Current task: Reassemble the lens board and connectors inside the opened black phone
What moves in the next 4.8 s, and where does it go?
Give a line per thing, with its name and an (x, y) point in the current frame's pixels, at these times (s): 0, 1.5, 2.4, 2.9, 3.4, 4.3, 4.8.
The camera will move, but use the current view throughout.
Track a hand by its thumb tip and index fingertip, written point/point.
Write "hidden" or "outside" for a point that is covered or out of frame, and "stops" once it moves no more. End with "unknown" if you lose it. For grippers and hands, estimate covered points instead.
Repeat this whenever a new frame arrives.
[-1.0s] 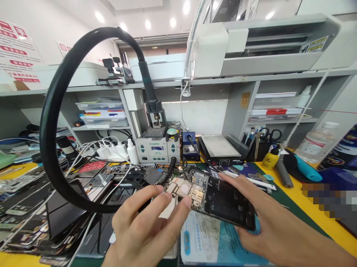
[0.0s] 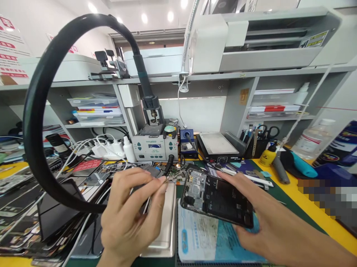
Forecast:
opened black phone: (218, 197) (219, 210) (224, 186) (211, 195) (194, 187) (193, 204) (195, 209)
lens circuit board: (158, 185) (171, 194) (186, 212) (183, 214) hidden hidden hidden
gold-handled brush: hidden hidden hidden (267, 200) (267, 200) (240, 192) (282, 183)
left hand: (159, 187)/(171, 181) (169, 177)/(168, 182) (188, 199)/(189, 209) (179, 194)/(175, 205) (182, 163)/(200, 166) (212, 195)/(214, 197) (220, 207)/(219, 206)
right hand: (240, 219)/(219, 174) (244, 238)/(221, 184) (238, 208)/(226, 168) (237, 225)/(218, 178) unknown

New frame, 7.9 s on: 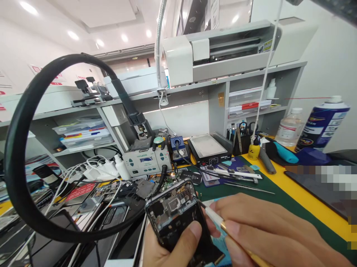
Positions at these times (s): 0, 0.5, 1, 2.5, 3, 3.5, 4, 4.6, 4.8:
opened black phone: hidden hidden (176, 220) (133, 217) (144, 223) (168, 223) (185, 226) (193, 239) (193, 241)
lens circuit board: hidden hidden hidden (177, 222) (177, 212) (200, 185) (196, 181) (188, 195) (188, 193)

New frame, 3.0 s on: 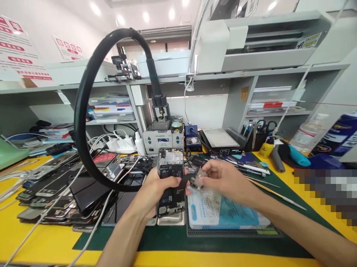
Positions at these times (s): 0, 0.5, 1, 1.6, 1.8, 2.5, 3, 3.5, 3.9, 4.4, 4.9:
opened black phone: (171, 182) (191, 185) (207, 189) (215, 196) (215, 197) (219, 203) (221, 202) (220, 204) (221, 203) (212, 188) (217, 193)
lens circuit board: (196, 180) (221, 162) (223, 155) (216, 163) (214, 163) (216, 169) (216, 168) (218, 169) (218, 169) (223, 164) (229, 168)
left hand: (185, 180)/(186, 171) (208, 179)/(205, 173) (228, 182)/(221, 178) (238, 191)/(232, 188) (239, 194)/(231, 186) (241, 195)/(238, 195) (242, 192)/(239, 193) (238, 195)/(239, 196) (243, 195)/(241, 195) (236, 191)/(232, 188) (243, 199)/(235, 190)
right hand: (197, 178)/(203, 179) (226, 157)/(219, 152) (230, 149)/(233, 149) (227, 157)/(225, 159) (224, 158)/(223, 155) (227, 166)/(229, 170) (225, 164)/(225, 167) (226, 165)/(226, 168) (226, 164)/(226, 168) (238, 158)/(235, 164) (243, 166)/(241, 168)

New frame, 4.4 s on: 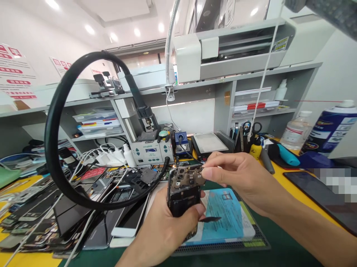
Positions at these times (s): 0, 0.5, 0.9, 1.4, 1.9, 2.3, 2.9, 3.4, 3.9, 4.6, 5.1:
opened black phone: (185, 202) (188, 208) (191, 211) (189, 217) (189, 217) (192, 222) (195, 220) (191, 220) (189, 222) (193, 222) (189, 222)
lens circuit board: (189, 177) (192, 182) (193, 183) (191, 181) (189, 181) (193, 187) (197, 189) (197, 190) (199, 192) (198, 189) (195, 188)
left hand: (207, 204)/(205, 201) (211, 213)/(207, 202) (213, 209)/(206, 197) (175, 173)/(209, 197) (179, 179)/(201, 190) (186, 181)/(207, 187) (196, 182)/(212, 189) (180, 186)/(193, 187) (173, 188)/(189, 193) (186, 182)/(215, 197) (190, 197)/(200, 180)
right hand: (202, 170)/(202, 176) (205, 179)/(205, 181) (207, 178)/(205, 181) (211, 177)/(201, 170) (205, 180)/(198, 166) (206, 189)/(218, 204) (209, 188)/(215, 203) (209, 184)/(218, 200) (210, 184)/(209, 196) (204, 183)/(208, 195) (202, 182)/(204, 195)

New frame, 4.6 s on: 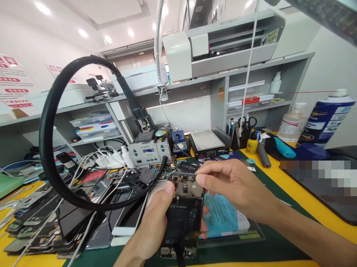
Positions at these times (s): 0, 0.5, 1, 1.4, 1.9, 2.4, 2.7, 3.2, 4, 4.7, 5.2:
opened black phone: (184, 218) (181, 218) (182, 221) (182, 219) (180, 219) (179, 219) (181, 215) (182, 214) (182, 213) (178, 195) (180, 196)
lens circuit board: (187, 185) (186, 185) (185, 184) (186, 183) (184, 183) (183, 184) (184, 180) (185, 183) (184, 183) (176, 165) (186, 168)
left hand: (176, 180)/(207, 192) (181, 194)/(193, 177) (182, 194)/(193, 181) (181, 191)/(195, 186) (179, 192)/(194, 183) (172, 187)/(198, 189) (170, 183)/(199, 192) (180, 184)/(196, 185) (193, 196)/(197, 196) (176, 174)/(188, 169) (180, 165)/(197, 178)
right hand: (194, 180)/(197, 191) (191, 178)/(195, 191) (190, 179)/(191, 187) (190, 180)/(188, 185) (190, 180)/(187, 185) (189, 184)/(188, 186) (190, 180)/(188, 183) (192, 183)/(188, 185) (194, 189)/(193, 191) (194, 176)/(191, 168) (198, 181)/(190, 160)

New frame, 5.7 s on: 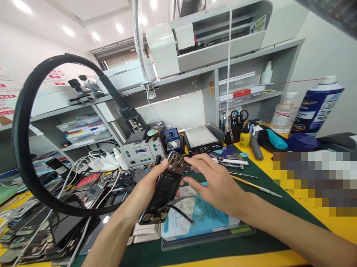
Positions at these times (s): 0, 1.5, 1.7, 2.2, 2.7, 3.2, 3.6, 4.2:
opened black phone: (165, 189) (174, 188) (174, 188) (172, 186) (174, 186) (171, 186) (173, 187) (167, 188)
lens circuit board: (178, 163) (191, 163) (191, 164) (188, 163) stops
left hand: (170, 160)/(183, 172) (188, 158)/(190, 177) (188, 158)/(191, 180) (184, 158)/(190, 176) (188, 159)/(190, 171) (184, 158)/(192, 168) (187, 161)/(191, 172) (180, 159)/(190, 175)
right hand: (188, 178)/(180, 161) (191, 169)/(187, 153) (191, 170)/(187, 155) (189, 168)/(184, 153) (190, 169)/(185, 150) (189, 170)/(184, 148) (190, 172)/(187, 150) (192, 170)/(190, 152)

